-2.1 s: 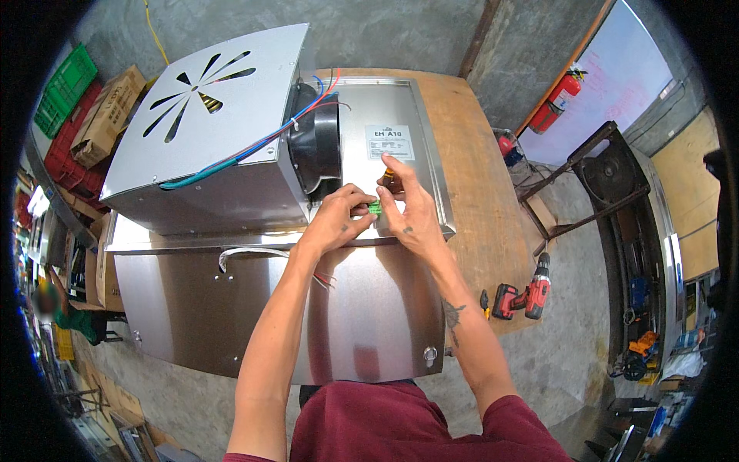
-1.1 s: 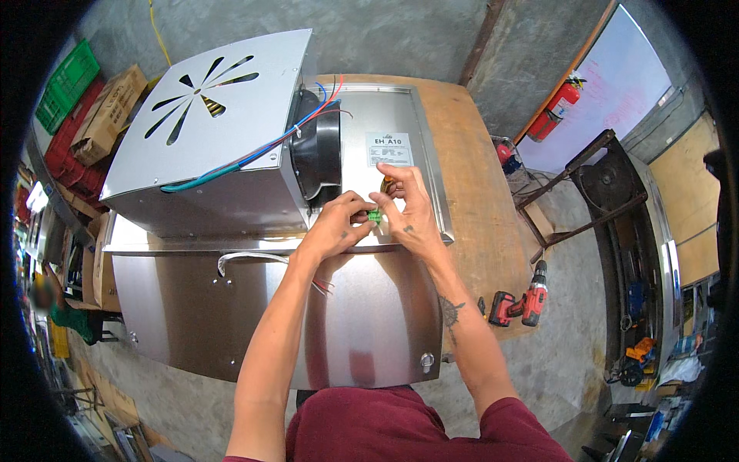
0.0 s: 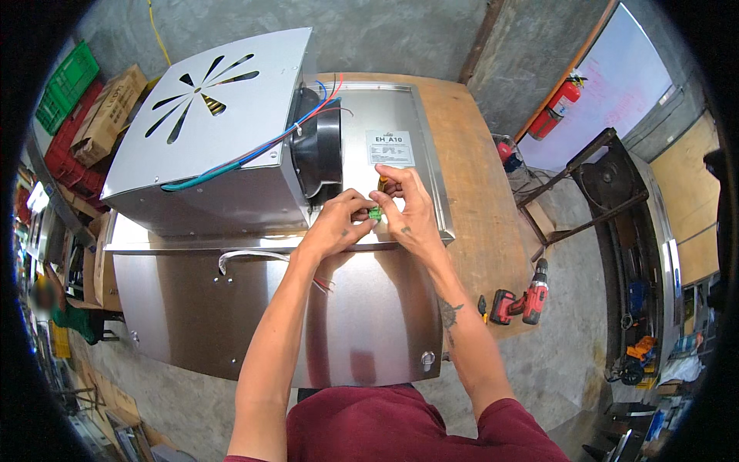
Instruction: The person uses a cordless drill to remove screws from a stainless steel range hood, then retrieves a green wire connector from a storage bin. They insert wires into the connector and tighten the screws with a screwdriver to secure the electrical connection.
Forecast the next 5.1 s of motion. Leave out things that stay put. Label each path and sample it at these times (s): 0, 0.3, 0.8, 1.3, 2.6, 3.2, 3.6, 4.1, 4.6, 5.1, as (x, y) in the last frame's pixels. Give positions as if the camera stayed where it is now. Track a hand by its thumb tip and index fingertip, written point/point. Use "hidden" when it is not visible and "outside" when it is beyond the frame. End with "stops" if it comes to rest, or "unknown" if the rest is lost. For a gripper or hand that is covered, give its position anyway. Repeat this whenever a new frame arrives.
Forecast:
right hand: (381, 196)/(377, 168) (380, 193)/(378, 165) (385, 191)/(378, 163) (385, 187)/(385, 156) (375, 193)/(374, 167) (383, 189)/(377, 162) (380, 191)/(378, 162) (381, 192)/(376, 163) (382, 190)/(385, 156) (387, 190)/(394, 156)

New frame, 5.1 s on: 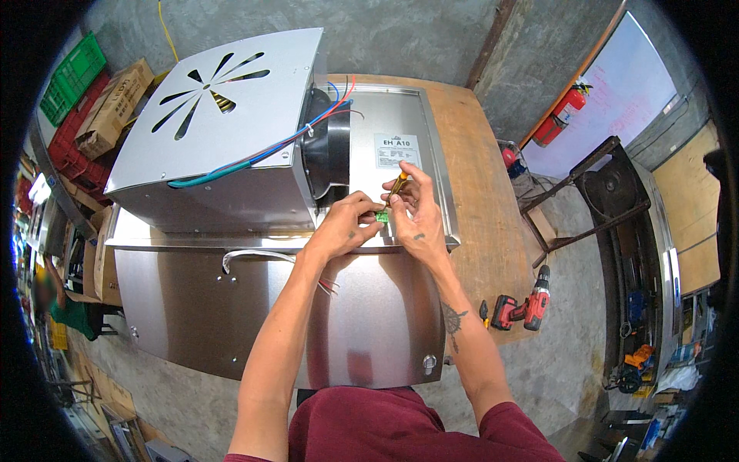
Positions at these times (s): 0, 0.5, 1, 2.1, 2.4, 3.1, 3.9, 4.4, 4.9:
yellow-handled screwdriver: (395, 189) (385, 195) (379, 193) (384, 194) (384, 189) (390, 187) (393, 184) (413, 190) (378, 215)
white cable with thin wires: (278, 254) (278, 254) (278, 254) (278, 254) (278, 254) (278, 254) (278, 254) (278, 254) (263, 253)
left hand: (381, 226)/(381, 209) (378, 225)/(378, 208) (378, 226)/(378, 208) (379, 225)/(377, 208) (378, 225)/(377, 209) (380, 226)/(378, 211) (377, 227)/(378, 209) (374, 224)/(375, 203) (300, 280)/(312, 272)
right hand: (395, 198)/(403, 164) (383, 206)/(382, 172) (382, 201)/(377, 174) (377, 199)/(373, 175) (374, 199)/(375, 173) (380, 196)/(386, 168) (378, 195)/(386, 165) (419, 204)/(414, 173) (382, 219)/(379, 206)

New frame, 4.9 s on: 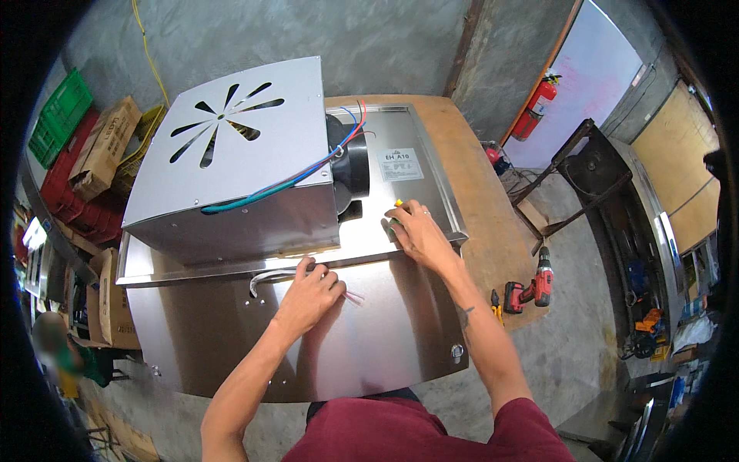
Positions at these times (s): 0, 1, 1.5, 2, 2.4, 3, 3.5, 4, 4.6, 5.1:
green wire connector: (389, 223) (361, 290) (353, 295) (351, 294) (340, 285) (339, 288) (338, 291) (341, 292) stops
white cable with thin wires: (289, 273) (271, 302) (258, 307) (257, 307) (259, 312) stops
left hand: (326, 294)/(337, 285) (333, 293)/(329, 288) (317, 295)/(320, 292) (316, 301)/(315, 296) (319, 304)/(318, 295) (321, 305)/(320, 298) (320, 309)/(317, 297) (322, 312)/(318, 300) stops
right hand: (396, 226)/(391, 215) (336, 284)/(337, 286) (333, 307)/(333, 285) (334, 295)/(330, 294) (342, 296)/(336, 275) (342, 298)/(334, 278) (342, 300)/(332, 281) (346, 302)/(335, 280) stops

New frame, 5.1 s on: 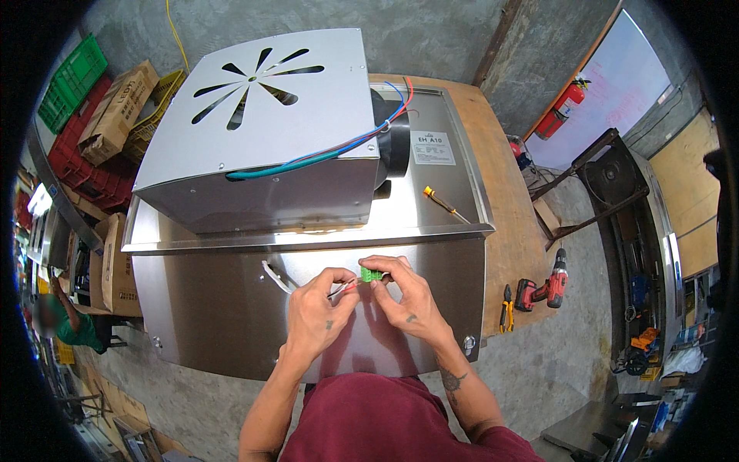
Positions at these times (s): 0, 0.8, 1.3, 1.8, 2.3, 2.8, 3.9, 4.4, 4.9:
green wire connector: (372, 274) (371, 269) (371, 268) (393, 280) (382, 293) hidden (383, 271) (371, 269) (369, 270)
right hand: (375, 284)/(365, 261) (374, 279)/(365, 260) (377, 276)/(367, 258) (379, 278)/(374, 271) (359, 294)/(360, 283) (363, 294)/(359, 278) (385, 265)/(369, 263) (376, 275)/(369, 258) (375, 276)/(367, 259)

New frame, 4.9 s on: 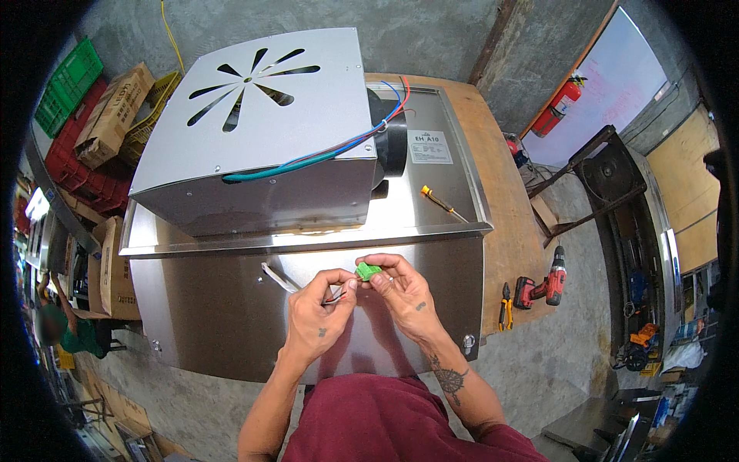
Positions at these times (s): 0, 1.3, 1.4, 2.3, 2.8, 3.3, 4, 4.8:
yellow-handled screwdriver: (442, 204) (442, 204) (442, 204) (415, 224) (394, 243) (392, 248) (393, 253) (404, 259)
left hand: (353, 288)/(347, 276) (358, 292)/(352, 256) (357, 293)/(352, 258) (353, 291)/(347, 261) stops
right hand: (373, 277)/(365, 259) (368, 281)/(372, 249) (368, 282)/(372, 249) (410, 237)/(437, 180) (386, 258)/(424, 210) (374, 265)/(414, 223) (370, 270)/(412, 237) (379, 271)/(435, 244)

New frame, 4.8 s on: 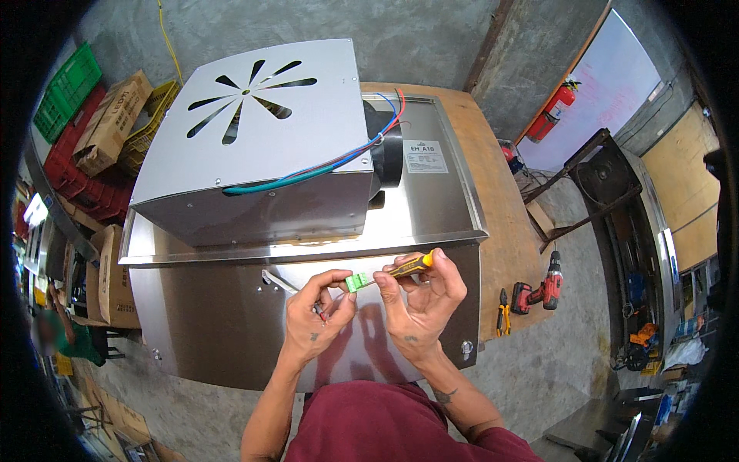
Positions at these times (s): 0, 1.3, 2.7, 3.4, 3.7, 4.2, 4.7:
yellow-handled screwdriver: (402, 269) (382, 271) (370, 279) (372, 273) (375, 270) (370, 271) (373, 264)
right hand: (378, 281)/(432, 255) (375, 281)/(390, 260) (370, 291)/(374, 266) (373, 285)/(379, 260) (372, 283)/(385, 258) (366, 282)/(376, 253) (365, 275)/(380, 248)

